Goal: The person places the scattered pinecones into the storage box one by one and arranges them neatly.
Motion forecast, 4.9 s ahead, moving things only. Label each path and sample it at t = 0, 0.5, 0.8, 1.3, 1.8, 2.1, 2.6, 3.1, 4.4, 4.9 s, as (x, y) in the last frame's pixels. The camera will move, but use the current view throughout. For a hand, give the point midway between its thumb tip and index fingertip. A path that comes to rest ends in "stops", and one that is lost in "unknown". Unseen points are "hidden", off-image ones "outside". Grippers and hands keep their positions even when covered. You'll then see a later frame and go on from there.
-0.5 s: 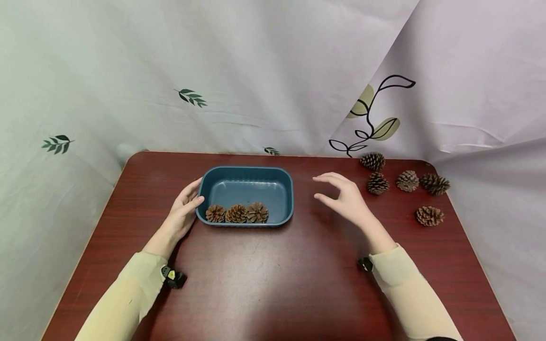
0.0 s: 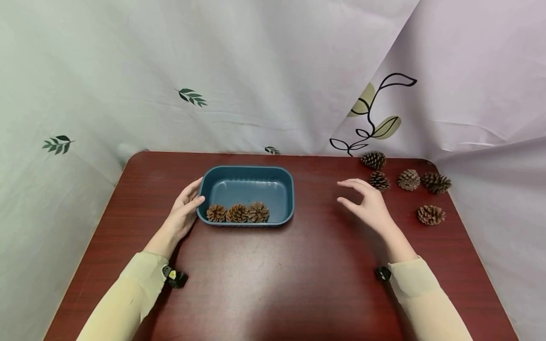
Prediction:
brown pinecone: (431, 215) (431, 215) (431, 215) (431, 215) (431, 215) (431, 215) (431, 215) (430, 215) (426, 212) (411, 205)
right hand: (337, 192) (362, 197) (377, 201) (399, 204) (422, 204) (434, 204) (441, 207) (436, 209) (428, 208) (413, 201)

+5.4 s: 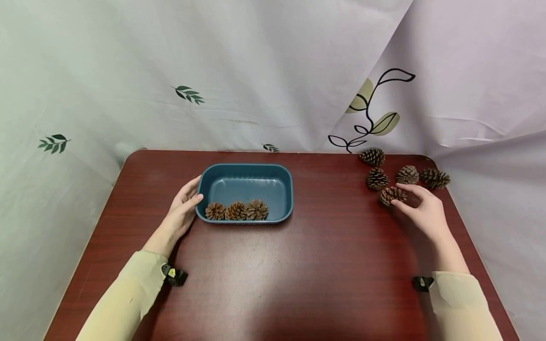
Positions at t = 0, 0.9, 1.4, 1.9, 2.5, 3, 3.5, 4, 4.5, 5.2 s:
brown pinecone: (393, 196) (368, 194) (354, 194) (337, 192) (315, 185) (290, 186) (281, 196) (279, 201) (277, 205) (276, 207)
right hand: (395, 193) (367, 191) (353, 191) (335, 189) (312, 181) (286, 183) (273, 194) (270, 201) (269, 207) (269, 211)

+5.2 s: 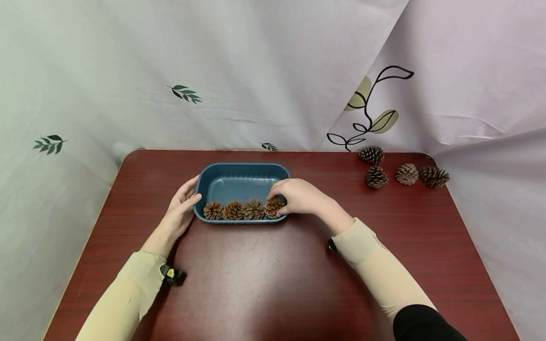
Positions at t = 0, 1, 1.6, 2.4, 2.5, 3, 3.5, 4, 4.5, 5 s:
right hand: (268, 210) (268, 203) (290, 185) (328, 175) (332, 175) (351, 171) (369, 169) (377, 166) stops

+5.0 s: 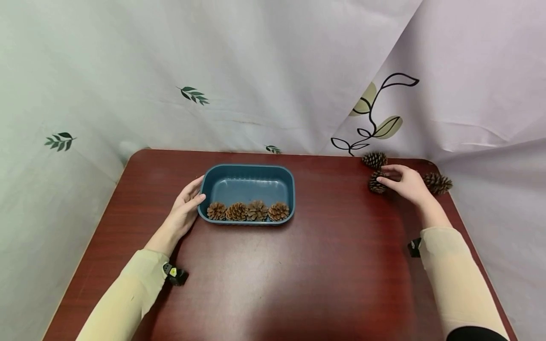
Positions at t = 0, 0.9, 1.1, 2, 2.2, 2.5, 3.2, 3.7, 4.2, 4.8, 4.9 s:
brown pinecone: (378, 183) (379, 184) (379, 184) (372, 182) (367, 181) (359, 180) (340, 178) (327, 178) (315, 180) (297, 179) (294, 180)
right hand: (379, 173) (377, 175) (377, 176) (370, 174) (365, 174) (357, 172) (336, 171) (322, 171) (309, 174) (290, 174) (287, 174)

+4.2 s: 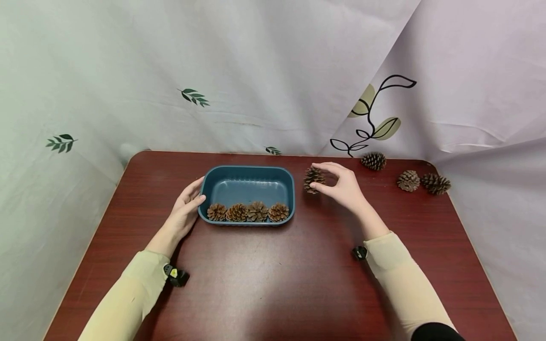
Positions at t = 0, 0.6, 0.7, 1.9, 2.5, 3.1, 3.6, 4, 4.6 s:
brown pinecone: (315, 180) (296, 180) (294, 181) (280, 187) (280, 192) stops
right hand: (309, 175) (290, 175) (287, 175) (269, 184) (269, 190) (269, 192) (269, 191) (270, 189) (276, 182)

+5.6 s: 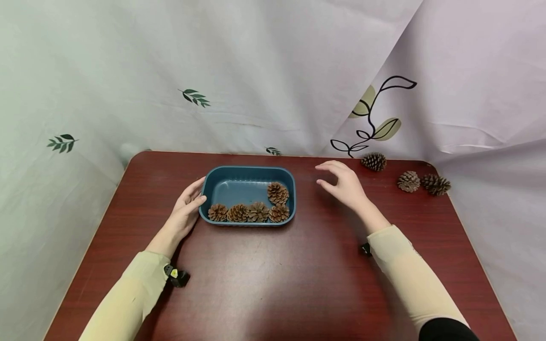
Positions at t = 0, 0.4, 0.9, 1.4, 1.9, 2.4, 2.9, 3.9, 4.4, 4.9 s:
right hand: (314, 174) (325, 174) (336, 173) (345, 170) (352, 166) (360, 161) (368, 157) stops

